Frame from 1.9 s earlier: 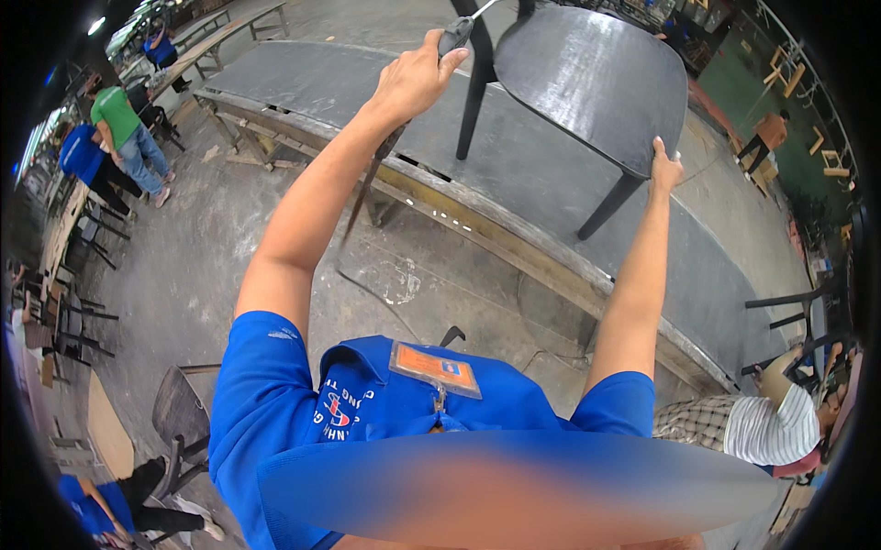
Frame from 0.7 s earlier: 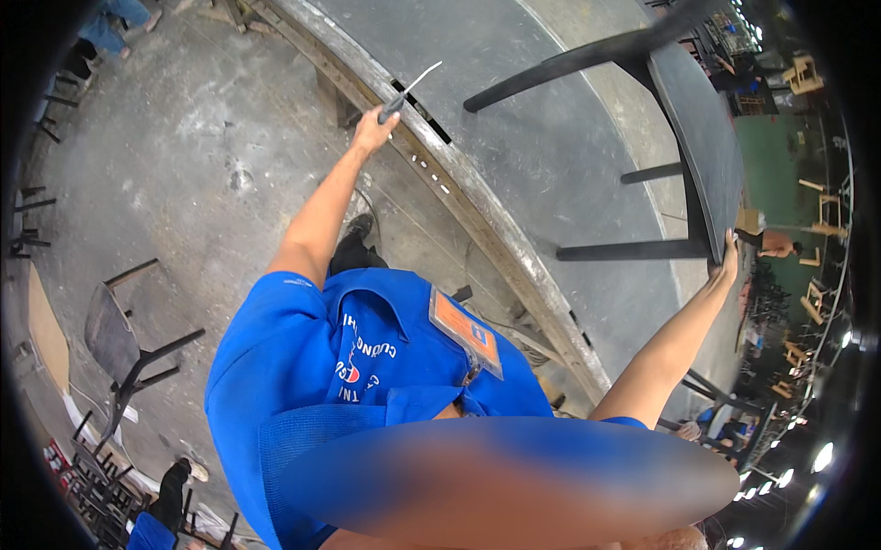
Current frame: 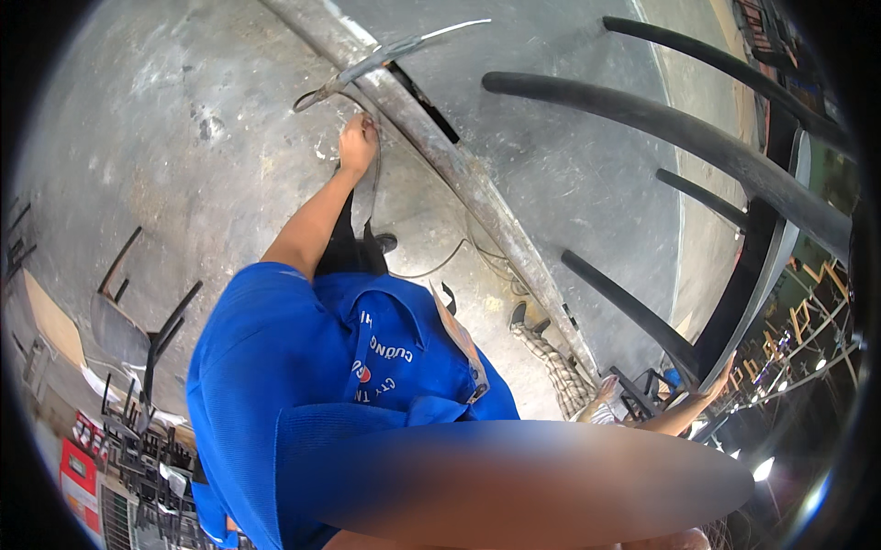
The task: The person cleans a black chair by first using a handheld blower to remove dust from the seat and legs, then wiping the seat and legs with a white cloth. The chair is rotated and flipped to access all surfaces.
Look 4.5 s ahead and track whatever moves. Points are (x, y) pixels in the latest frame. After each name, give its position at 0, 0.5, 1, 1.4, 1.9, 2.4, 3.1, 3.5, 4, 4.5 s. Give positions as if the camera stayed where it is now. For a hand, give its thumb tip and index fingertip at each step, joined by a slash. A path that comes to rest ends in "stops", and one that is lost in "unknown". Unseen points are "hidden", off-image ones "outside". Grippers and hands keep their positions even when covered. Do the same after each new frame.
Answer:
black wooden chair: (771, 220) (745, 219) (753, 200) (753, 189) (758, 193) (757, 190) (758, 193) (756, 202) (721, 311) (693, 332)
white chalk piece: hidden hidden hidden hidden hidden hidden hidden hidden (725, 428) (778, 316)
right hand: (731, 356)/(723, 344) (728, 339)/(716, 328) (733, 315)/(718, 308) (735, 305)/(720, 301) (738, 303)/(723, 299) (738, 302)/(724, 296) (740, 305)/(722, 298) (727, 324)/(712, 314) (670, 406)/(674, 381) (655, 416)/(663, 389)

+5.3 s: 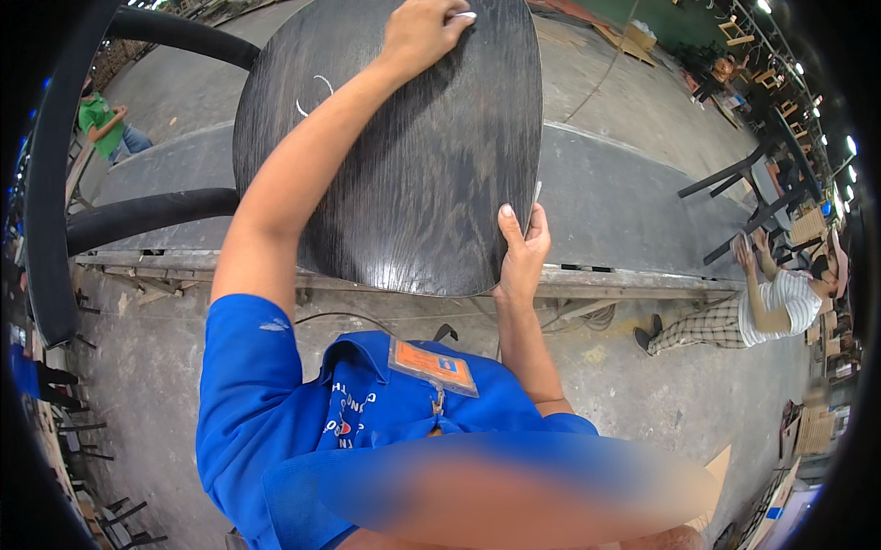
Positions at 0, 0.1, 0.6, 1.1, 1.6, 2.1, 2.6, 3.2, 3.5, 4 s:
black wooden chair: (392, 144) (393, 153) (380, 165) (375, 163) (375, 146) (378, 134) (364, 140) (351, 140) (351, 133) (357, 124)
white chalk piece: (468, 16) (494, 26) (440, 86) (381, 164) (332, 244) (395, 266) (294, 189) (309, 224) (415, 288) (292, 250)
small whitish sanding sheet: (537, 192) (535, 197) (525, 216) (521, 211) (517, 175) (512, 144) (506, 162) (509, 162) (509, 158) (512, 147)
left hand: (474, 21)/(466, 12) (495, 32)/(488, 21) outside outside (331, 246)/(333, 232) (389, 267)/(387, 253) (295, 193)/(292, 175) (307, 228)/(315, 201) (404, 285)/(402, 276) (293, 250)/(288, 241)
right hand: (504, 205)/(509, 196) (502, 213)/(507, 204) (490, 232)/(498, 222) (490, 225)/(495, 218) (491, 169)/(494, 161) (484, 144)/(488, 134) (477, 164)/(482, 152) (481, 166)/(488, 159) (485, 159)/(489, 154) (495, 147)/(494, 146)

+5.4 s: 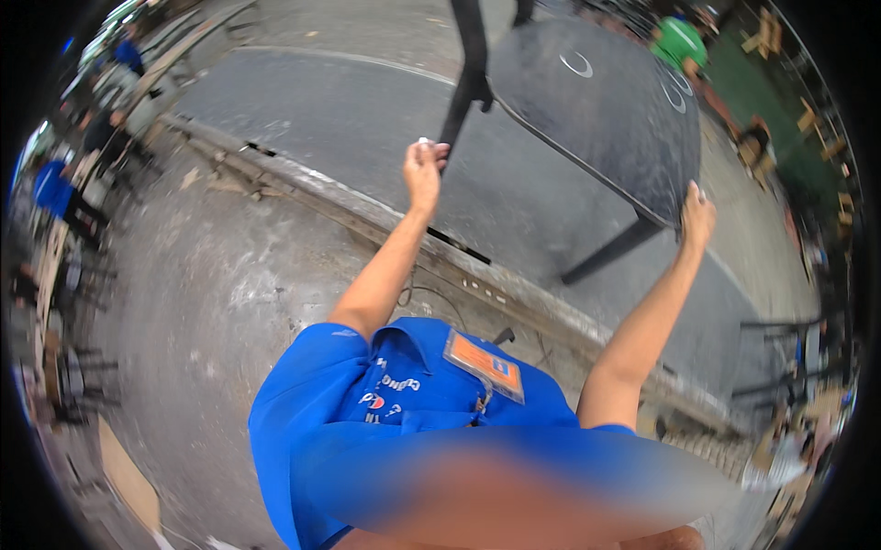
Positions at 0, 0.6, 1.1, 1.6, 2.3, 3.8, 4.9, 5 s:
black wooden chair: (592, 110) (592, 104) (592, 107) (595, 41) (606, 26) (602, 77) (570, 32) (564, 27)
white chalk piece: (423, 142) (422, 131) (440, 128) (390, 104) hidden hidden hidden hidden
small whitish sanding sheet: (702, 195) (693, 177) (604, 230) (648, 167) (674, 154) (615, 132) (610, 152) (598, 155)
left hand: (424, 143)/(434, 145) (425, 130)/(432, 133) (436, 124)/(442, 133) (388, 106)/(399, 109) (395, 252)/(391, 252) unknown
right hand: (691, 182)/(695, 198) (685, 182)/(682, 186) (594, 236)/(601, 240) (647, 177)/(649, 182) (678, 156)/(682, 164) (614, 140)/(616, 147) (609, 164)/(613, 168) (595, 160)/(599, 169)

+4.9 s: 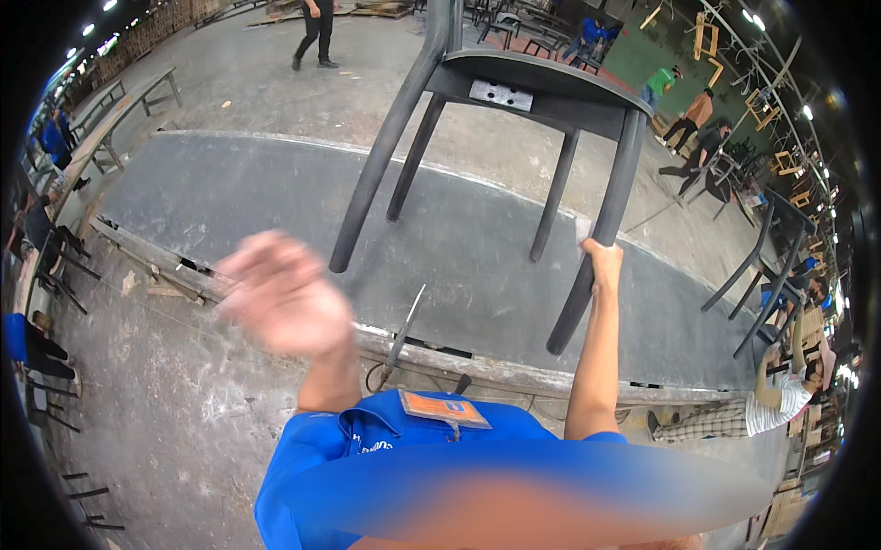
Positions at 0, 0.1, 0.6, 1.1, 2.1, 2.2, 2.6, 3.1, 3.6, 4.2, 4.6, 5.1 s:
black wooden chair: (530, 96) (527, 94) (511, 109) (455, 137) (480, 87) (481, 87) (484, 82) (502, 80) (487, 51) (471, 42) (474, 100) (453, 130)
air blow gun with hose: (396, 346) (396, 346) (396, 346) (396, 346) (395, 336) (394, 338) (397, 261) (410, 154) (505, 295) (267, 354) (391, 324) (424, 327)
small whitish sanding sheet: (584, 230) (575, 239) (571, 273) (523, 235) (571, 181) (573, 178) (567, 175) (551, 186) (548, 149) (555, 144) (557, 135) (547, 136)
left hand: (227, 310)/(229, 270) (438, 260)/(440, 244) (528, 364)/(522, 343) (420, 386)/(403, 387) (401, 353)/(382, 333) (400, 355)/(385, 344) (397, 264)/(417, 263) (398, 128)/(398, 155) (510, 292)/(490, 285) (291, 352)/(277, 355) (403, 330)/(394, 322) (433, 332)/(421, 323)
right hand: (585, 243)/(588, 245) (573, 247)/(577, 254) (554, 292)/(553, 276) (521, 248)/(524, 247) (575, 196)/(579, 198) (576, 192)/(579, 195) (569, 190)/(572, 192) (550, 206)/(553, 203) (549, 158)/(553, 159) (557, 156)/(562, 155) (557, 146)/(562, 150) (544, 148)/(550, 150)

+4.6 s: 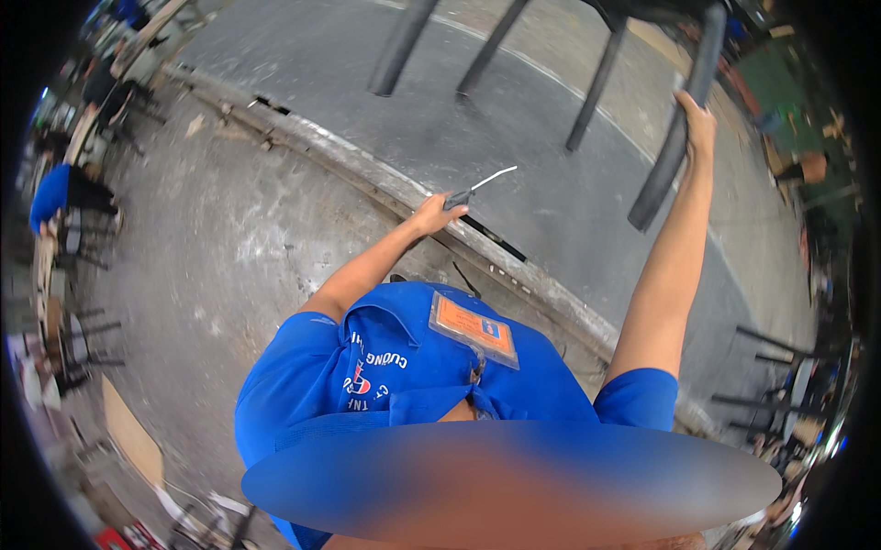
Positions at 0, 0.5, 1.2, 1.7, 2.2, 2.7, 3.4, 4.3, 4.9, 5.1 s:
black wooden chair: (606, 16) (578, 32) (600, 14) outside outside (444, 15) (478, 29) (698, 54) (692, 51) (680, 49)
air blow gun with hose: (456, 201) (488, 218) (472, 219) (482, 225) stops
small whitish sanding sheet: (680, 82) (670, 77) (660, 73) (635, 94) (614, 111) (595, 126) hidden hidden hidden hidden
left hand: (466, 211)/(459, 201) (494, 226)/(485, 214) (473, 230)/(466, 209) (508, 214)/(496, 189) (535, 263)/(521, 252) (414, 266)/(400, 262) (402, 264)/(394, 256) (483, 88)/(452, 88) (469, 88)/(437, 72) (457, 147)/(432, 122)
right hand: (678, 91)/(681, 100) (665, 85)/(669, 93) (653, 83)/(658, 87) (638, 109)/(641, 106) (555, 200)/(568, 179) (561, 138)/(586, 130) (593, 127)/(597, 129) (706, 198)/(707, 199) (703, 196)/(706, 194) (700, 205)/(703, 205)

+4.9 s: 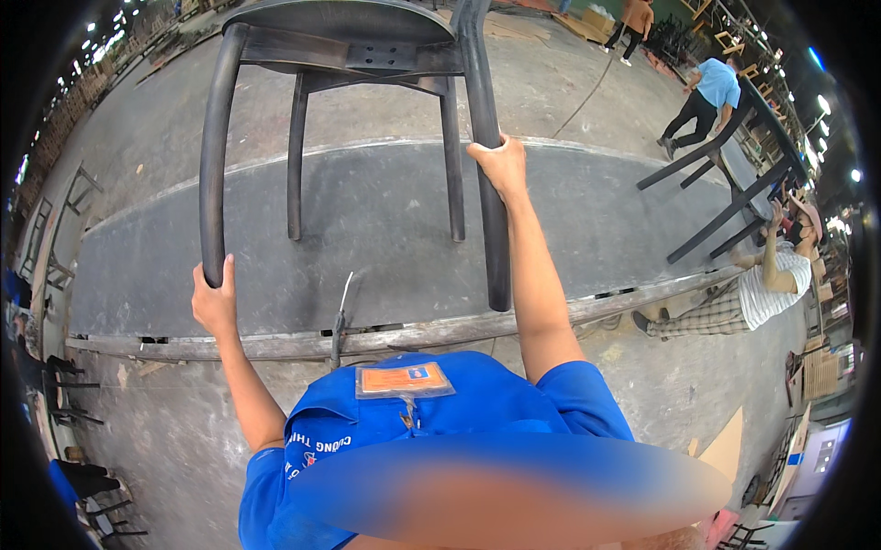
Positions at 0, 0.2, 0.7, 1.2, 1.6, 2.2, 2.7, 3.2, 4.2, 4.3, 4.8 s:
black wooden chair: (351, 48) (349, 54) (345, 61) (341, 64) (354, 76) (375, 69) (363, 63) (376, 76) (372, 47) (360, 48) (326, 34)
air blow gun with hose: (337, 330) (337, 330) (352, 328) (245, 277) (352, 196) (252, 255) (296, 372) (330, 374) (289, 357) stops
left hand: (229, 259)/(206, 263) (260, 305)/(226, 307) (358, 339)/(347, 330) (251, 270)/(245, 255) (375, 194)/(334, 170) (197, 146)/(183, 162) (322, 349)/(278, 336) (342, 363)/(335, 363) (361, 406)/(368, 388) (378, 390)/(382, 366) (563, 335)/(577, 302)
right hand: (474, 151)/(484, 142) (477, 163)/(487, 155) (482, 183)/(496, 180) (473, 183)/(485, 176) (461, 166)/(470, 159) (447, 149)/(460, 143) (440, 145)/(454, 136) (437, 151)/(449, 142) (469, 148)/(486, 146) (474, 143)/(500, 140) (456, 149)/(470, 150)

